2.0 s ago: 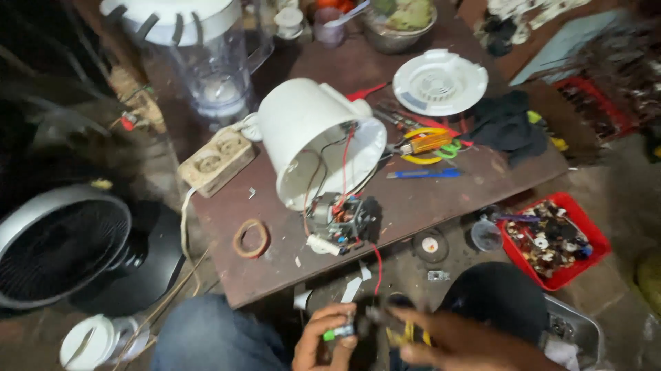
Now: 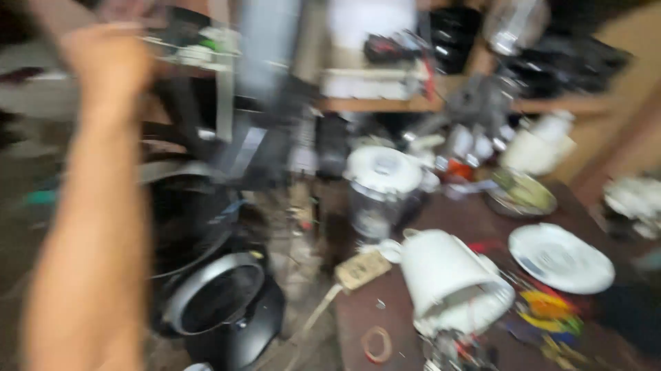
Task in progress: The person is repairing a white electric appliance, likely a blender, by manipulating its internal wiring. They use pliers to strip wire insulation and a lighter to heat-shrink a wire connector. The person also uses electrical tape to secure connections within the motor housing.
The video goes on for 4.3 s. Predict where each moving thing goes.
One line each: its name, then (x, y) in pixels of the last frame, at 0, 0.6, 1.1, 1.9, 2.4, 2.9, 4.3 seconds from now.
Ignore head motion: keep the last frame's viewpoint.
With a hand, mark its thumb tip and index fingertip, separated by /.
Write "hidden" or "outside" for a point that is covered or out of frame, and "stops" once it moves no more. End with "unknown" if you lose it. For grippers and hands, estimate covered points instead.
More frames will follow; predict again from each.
orange lighter: (547, 305) (547, 305) (550, 287) outside outside outside outside
left hand: (128, 42)/(138, 57) (389, 327)/(390, 325) outside outside outside outside/(528, 366) outside
right hand: (588, 342)/(594, 329) (577, 299)/(564, 295) (543, 289)/(532, 273) outside/(555, 367) outside outside outside

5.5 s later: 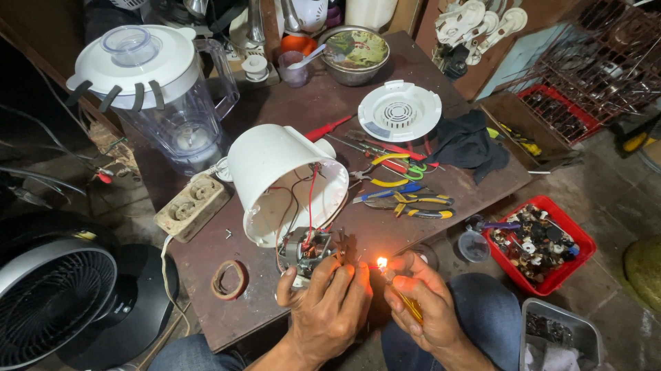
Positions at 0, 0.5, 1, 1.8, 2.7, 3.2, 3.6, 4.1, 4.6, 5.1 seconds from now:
yellow and black combination pliers: (409, 205) (409, 205) (409, 205) (407, 203) (409, 270) (421, 227) (425, 301) (401, 209) (399, 212) (418, 213)
orange lighter: (404, 298) (405, 299) (433, 230) (448, 171) stops
electric blender motor: (313, 248) (313, 248) (313, 248) (313, 248) (313, 248) (313, 248) (313, 248) (313, 248) (313, 248) (327, 251)
red motor lead wire: (370, 266) (369, 266) (378, 271) (363, 265) (357, 262) (356, 260) (346, 271) (334, 277) (356, 267) (365, 256)
left hand: (364, 274)/(363, 273) (365, 277)/(363, 274) (367, 281)/(364, 266) (365, 270)/(365, 262) (363, 270)/(362, 261) (356, 268)/(355, 258) (346, 280)/(345, 275) (333, 284)/(332, 280) (357, 270)/(355, 267) (337, 283)/(321, 222)
right hand: (397, 279)/(392, 273) (398, 279)/(393, 273) (436, 243)/(438, 223) (413, 218)/(416, 192) (436, 293)/(402, 249) (449, 251)/(449, 245) (474, 305)/(414, 285) (440, 219)/(407, 181) (402, 231)/(395, 198) (379, 240)/(374, 241)

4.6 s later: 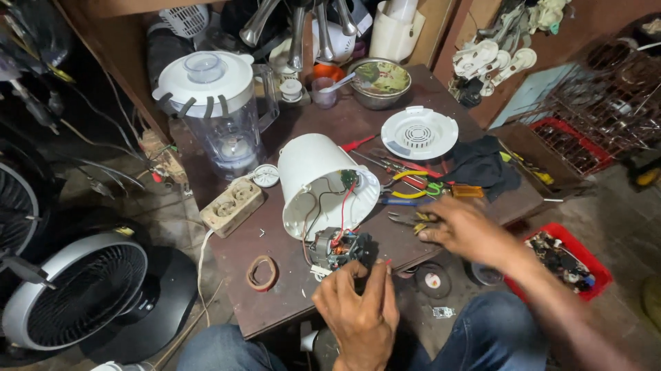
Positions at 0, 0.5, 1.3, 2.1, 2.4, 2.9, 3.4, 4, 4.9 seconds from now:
yellow and black combination pliers: (421, 222) (438, 224) stops
electric blender motor: (342, 249) (354, 254) (364, 249) (350, 248) stops
white blender motor housing: (326, 185) (326, 185) (326, 185) (321, 178) (322, 178) (321, 177) (321, 176) (318, 177) (315, 177)
red motor lead wire: (385, 263) (389, 260) (385, 232) (354, 223) (354, 222) (354, 223) (353, 224) (352, 219) (351, 218)
left hand: (386, 266)/(385, 262) (363, 283)/(353, 225) (370, 260)/(349, 250) (343, 210)/(345, 212) (356, 212)/(356, 208) (348, 206)/(346, 206) (342, 201)/(348, 199) (344, 198)/(347, 199) (346, 195)/(348, 194)
right hand: (423, 240)/(416, 211) (402, 246)/(397, 247) (407, 220)/(378, 217) (356, 208)/(353, 204) (356, 206)/(354, 202) (354, 202)/(359, 195) (352, 201)/(361, 199) (353, 198)/(358, 196) (357, 195)/(361, 196)

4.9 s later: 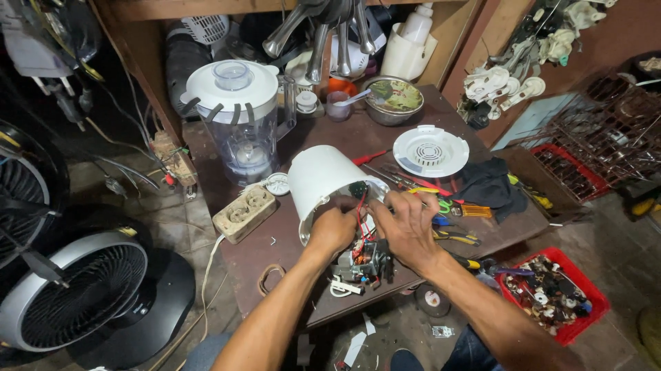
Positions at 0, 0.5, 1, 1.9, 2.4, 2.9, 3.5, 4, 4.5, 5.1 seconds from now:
left hand: (361, 208)/(362, 207) (368, 215)/(371, 224) (365, 212)/(369, 221) (366, 207)/(368, 216) (365, 207)/(368, 216) (367, 205)/(369, 212) (373, 214)/(369, 225) (370, 214)/(367, 228) (365, 216)/(368, 227) (356, 217)/(353, 231)

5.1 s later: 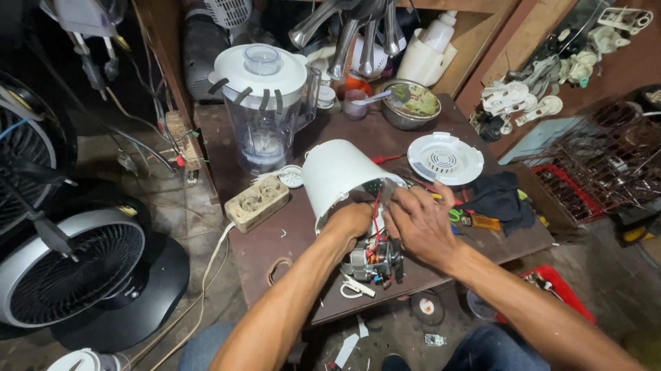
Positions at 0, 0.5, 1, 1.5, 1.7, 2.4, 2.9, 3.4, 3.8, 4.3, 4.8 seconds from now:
yellow-handled cutting pliers: hidden hidden (432, 197) (432, 197) (432, 197) (432, 197) (432, 197) (432, 197) (423, 212) (473, 208) (410, 218)
left hand: (372, 215)/(366, 229) (377, 215)/(373, 224) (374, 212)/(375, 226) (378, 211)/(379, 222) (376, 207)/(376, 219) (387, 203)/(377, 213) (387, 214)/(379, 226) (393, 206)/(374, 220) (393, 209)/(377, 222) (371, 206)/(377, 219) (373, 207)/(378, 219)
right hand: (385, 210)/(393, 209) (383, 211)/(384, 216) (384, 210)/(385, 217) (387, 208)/(384, 212) (383, 206)/(385, 206) (388, 208)/(385, 213) (385, 210)/(386, 205) (459, 218)/(458, 210) (421, 202)/(421, 203) (446, 229)/(469, 198) (429, 230)/(422, 205)

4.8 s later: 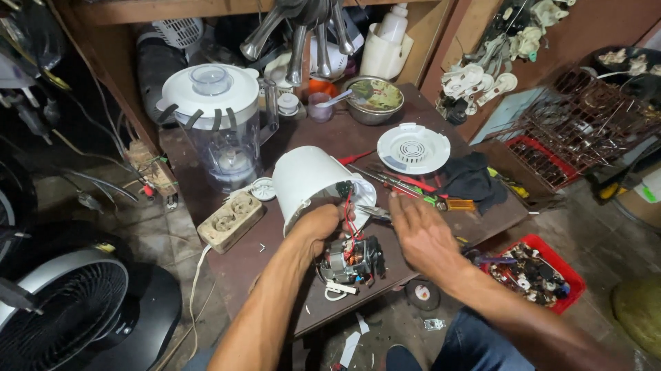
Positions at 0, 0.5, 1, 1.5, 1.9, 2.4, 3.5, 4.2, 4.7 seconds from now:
yellow-handled cutting pliers: (380, 214) (372, 215) (372, 212) (372, 213) (378, 218) (384, 218) (368, 215) (371, 215) (392, 224)
right hand: (401, 223)/(391, 199) (395, 228)/(387, 199) (395, 228)/(387, 199) (394, 232)/(391, 203) (379, 236)/(388, 253) (408, 242)/(409, 243) (384, 219)/(374, 195) (396, 224)/(397, 217) (377, 222)/(383, 232)

